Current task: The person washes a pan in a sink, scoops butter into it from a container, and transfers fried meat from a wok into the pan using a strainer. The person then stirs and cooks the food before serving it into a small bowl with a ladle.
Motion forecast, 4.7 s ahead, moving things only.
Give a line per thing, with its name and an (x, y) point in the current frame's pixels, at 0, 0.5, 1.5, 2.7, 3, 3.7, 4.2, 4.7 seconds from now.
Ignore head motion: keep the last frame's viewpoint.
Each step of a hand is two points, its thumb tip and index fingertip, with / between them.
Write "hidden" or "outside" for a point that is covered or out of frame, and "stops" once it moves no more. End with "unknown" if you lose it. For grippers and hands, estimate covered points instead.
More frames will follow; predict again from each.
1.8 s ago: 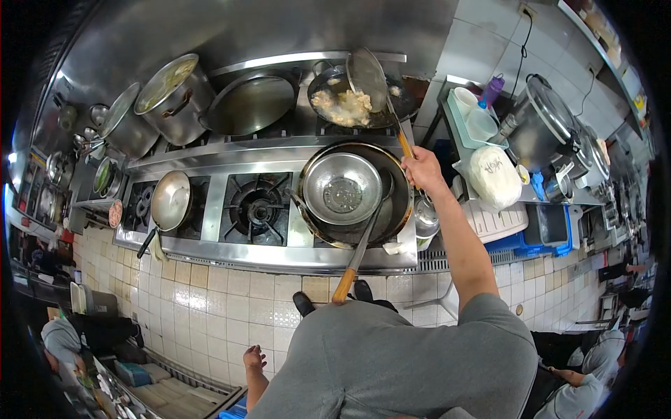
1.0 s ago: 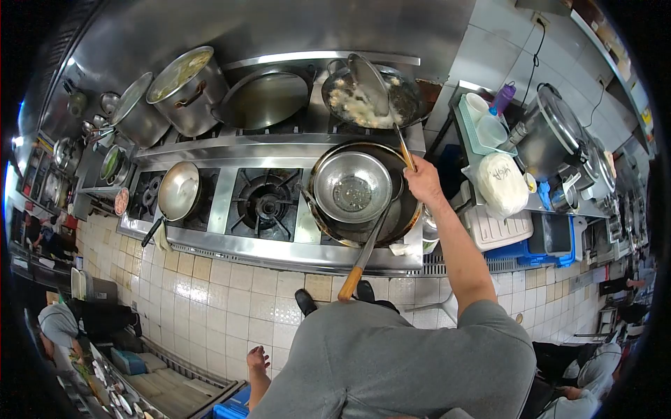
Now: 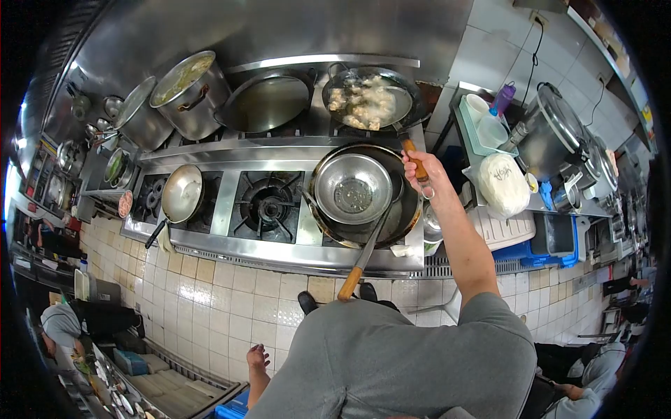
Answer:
mesh strainer with wooden handle: (385, 105) (394, 93) (409, 69) (359, 92) (368, 94) (392, 78) (413, 82) (389, 105)
right hand: (410, 149)/(407, 151) (423, 150)/(420, 153) (428, 143)/(425, 137) (392, 139)/(388, 140) (409, 150)/(401, 149) (419, 157)/(417, 158) (427, 147)/(424, 145) (403, 156)/(400, 164)

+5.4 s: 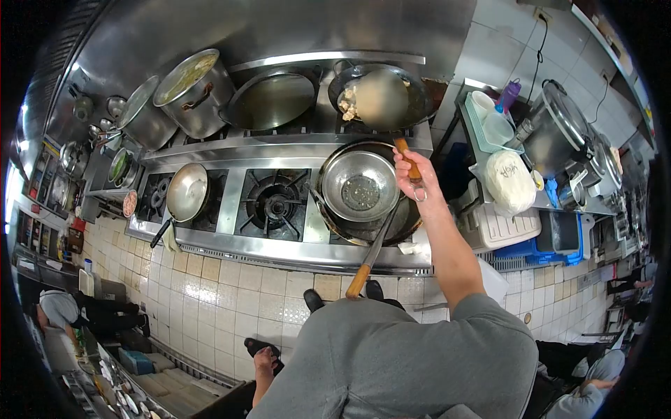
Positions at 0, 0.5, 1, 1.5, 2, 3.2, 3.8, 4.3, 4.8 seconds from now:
mesh strainer with wooden handle: (380, 96) (403, 91) (407, 79) (426, 74) (387, 89) (406, 70) (406, 97) (386, 98) (393, 81)
right hand: (407, 147)/(400, 149) (425, 149)/(425, 154) (427, 149)/(425, 154) (431, 141)/(427, 138) (402, 137)/(401, 140) (432, 143)/(430, 146) (427, 149)/(425, 154) (410, 145)/(402, 145) (404, 139)/(403, 146)

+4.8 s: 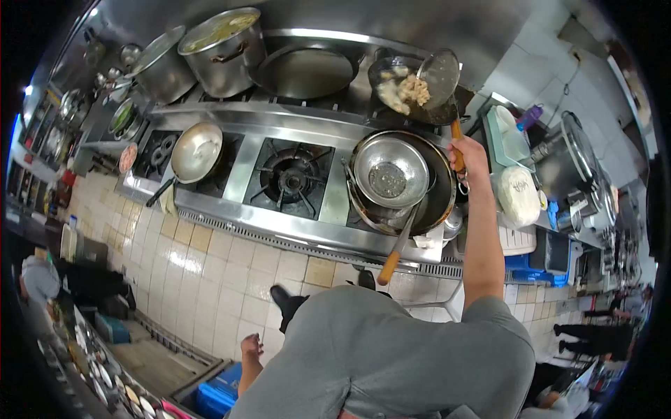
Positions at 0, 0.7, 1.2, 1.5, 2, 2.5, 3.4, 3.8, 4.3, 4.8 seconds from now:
mesh strainer with wooden handle: (437, 80) (413, 155) (401, 167) stops
pale yellow cloth: (168, 200) (168, 200) (168, 200) (168, 200) (168, 196) (147, 167) (215, 139) (196, 178) (226, 195) (229, 199)
left hand: (257, 331)/(256, 330) (184, 305)/(185, 304) (165, 256)/(167, 255) (152, 234)/(148, 227) (158, 196)/(160, 189) (136, 172)/(139, 165) (160, 194)/(161, 203) (160, 194)/(162, 203) (159, 203)/(162, 211) (146, 218)/(156, 223)
right hand: (455, 135)/(452, 142) (334, 269)/(337, 257) (337, 252)/(343, 250) (220, 192)/(230, 185) (133, 213)/(141, 204) (137, 171)/(139, 159) (204, 137)/(201, 137) (191, 166)/(187, 169) (206, 208)/(205, 192) (269, 323)/(273, 331)

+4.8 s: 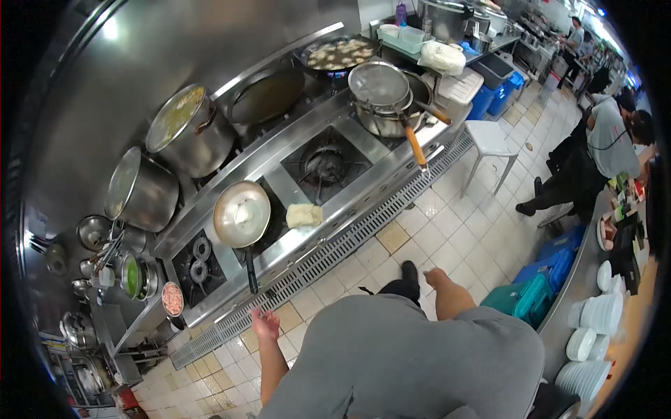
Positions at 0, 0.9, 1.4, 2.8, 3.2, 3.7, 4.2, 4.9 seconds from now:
left hand: (250, 306)/(261, 305) (377, 254)/(371, 255) (426, 256)/(424, 256) (388, 418)/(392, 416) (327, 399)/(335, 398) outside outside (212, 367)/(236, 367)
right hand: (419, 269)/(427, 274) (484, 280)/(485, 285) (450, 362)/(446, 361) unknown

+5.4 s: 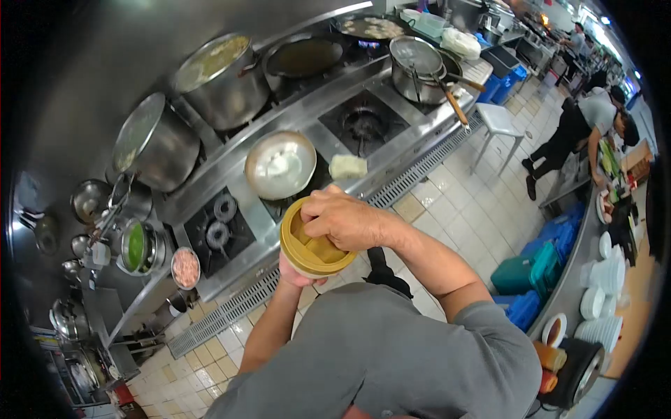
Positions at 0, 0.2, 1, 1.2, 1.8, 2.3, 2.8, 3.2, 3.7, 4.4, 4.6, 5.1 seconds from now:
plastic butter container: (305, 251) (303, 195) (254, 181) (250, 196) (249, 202) (244, 196) (242, 180) (251, 184) (231, 187) (227, 216) (224, 212) (240, 206)
yellow container lid: (316, 238) (351, 110) (409, 111) (404, 110) stops
white plastic spoon: hidden hidden hidden hidden (243, 172) (257, 173) (270, 174) (280, 182) (258, 140) (259, 147) (282, 150) (245, 177)
left hand: (289, 229)/(324, 225) (291, 195)/(330, 187) (238, 235)/(255, 205) (226, 239)/(238, 210) (216, 219)/(233, 198) (211, 213)/(226, 191) (217, 199)/(221, 187) (228, 198)/(230, 188) (213, 214)/(226, 196) (215, 251)/(227, 232) (213, 249)/(224, 229) (216, 231)/(229, 211)
right hand: (327, 233)/(320, 234) (351, 121)/(346, 108) (424, 110)/(415, 114) (409, 110)/(414, 114) (255, 165)/(255, 164) (263, 167)/(263, 167) (274, 166)/(275, 169) (276, 179)/(279, 183) (270, 129)/(270, 134) (276, 140)/(277, 141) (292, 152)/(294, 152) (258, 155)/(259, 157)

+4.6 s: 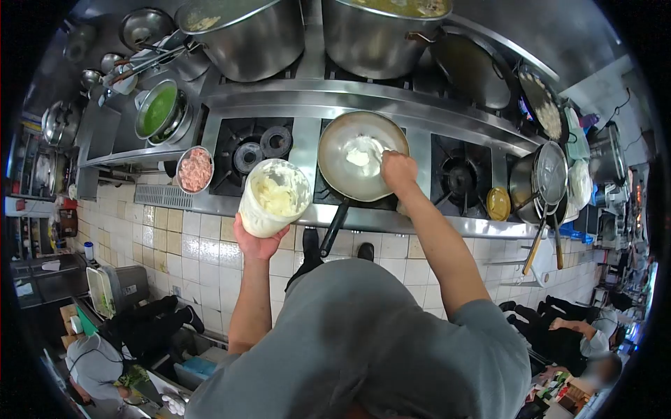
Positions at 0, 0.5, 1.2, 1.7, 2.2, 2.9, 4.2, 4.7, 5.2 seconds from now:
plastic butter container: (274, 198) (297, 202) (287, 187) (265, 204) (355, 188) (338, 235) (385, 281) (351, 415) outside
yellow container lid: (498, 204) (498, 204) (498, 204) (498, 204) (498, 204) (498, 204) (413, 330) outside hidden
white plastic spoon: (380, 148) (329, 194) (360, 155) (387, 151) hidden hidden hidden hidden hidden
left hand: (235, 211)/(261, 192) (251, 200)/(279, 181) (247, 197)/(273, 182) (230, 217)/(255, 199) (317, 192)/(353, 182) (316, 239)/(354, 225) (373, 255)/(395, 273) (359, 414)/(369, 418) outside
right hand: (386, 159)/(388, 160) (363, 187)/(360, 184) (386, 155)/(380, 161) (401, 156)/(397, 158) (457, 192)/(454, 179) (503, 215)/(500, 215) (394, 349)/(411, 350) outside outside

